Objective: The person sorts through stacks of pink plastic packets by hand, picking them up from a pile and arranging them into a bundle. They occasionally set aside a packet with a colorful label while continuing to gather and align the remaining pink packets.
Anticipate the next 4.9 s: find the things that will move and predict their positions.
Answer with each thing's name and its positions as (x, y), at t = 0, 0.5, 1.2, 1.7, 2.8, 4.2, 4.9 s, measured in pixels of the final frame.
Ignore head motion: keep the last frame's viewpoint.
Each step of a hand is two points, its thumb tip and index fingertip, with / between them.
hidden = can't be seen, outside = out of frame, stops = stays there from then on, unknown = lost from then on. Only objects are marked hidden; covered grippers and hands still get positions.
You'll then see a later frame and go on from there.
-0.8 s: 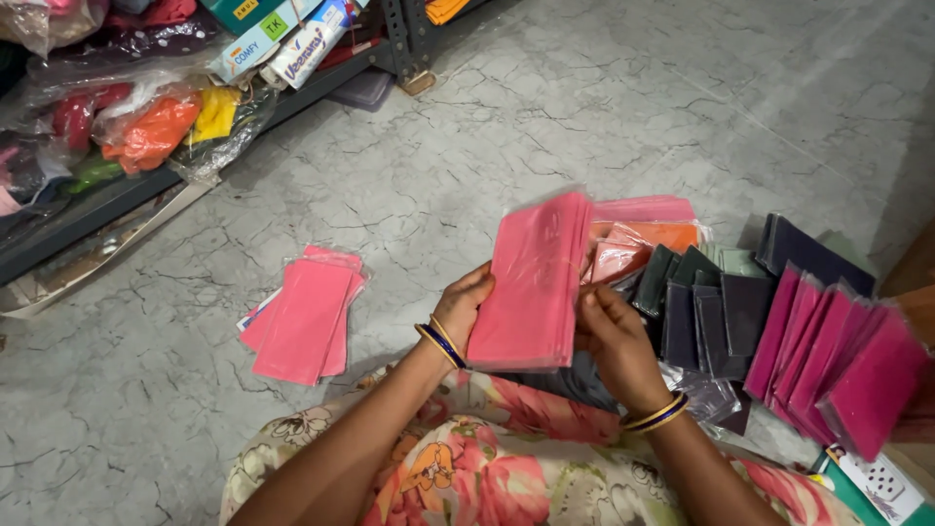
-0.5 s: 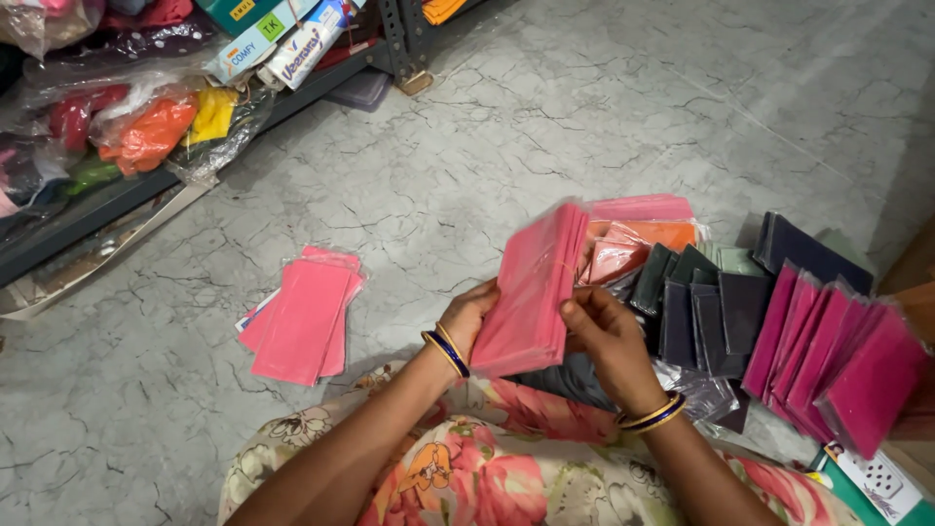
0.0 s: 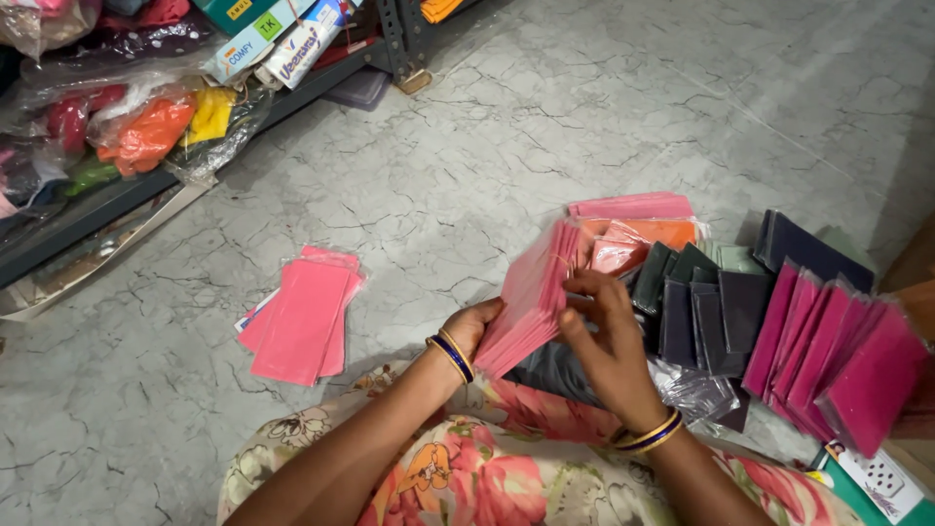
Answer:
stack of pink plastic packets: (530, 300) (530, 299) (527, 300) (526, 296) (586, 289) (591, 283) (564, 296)
left hand: (505, 298)/(528, 299) (507, 304)/(532, 306) (500, 306)/(525, 308) (499, 301)/(521, 304) (578, 390)/(560, 261) (589, 378)/(573, 278) (543, 314)/(523, 287)
right hand: (559, 315)/(567, 284) (523, 340)/(558, 284) (522, 340)/(553, 298) (523, 346)/(552, 279) (620, 279)/(571, 277) (616, 276)/(579, 264) (588, 284)/(578, 281)

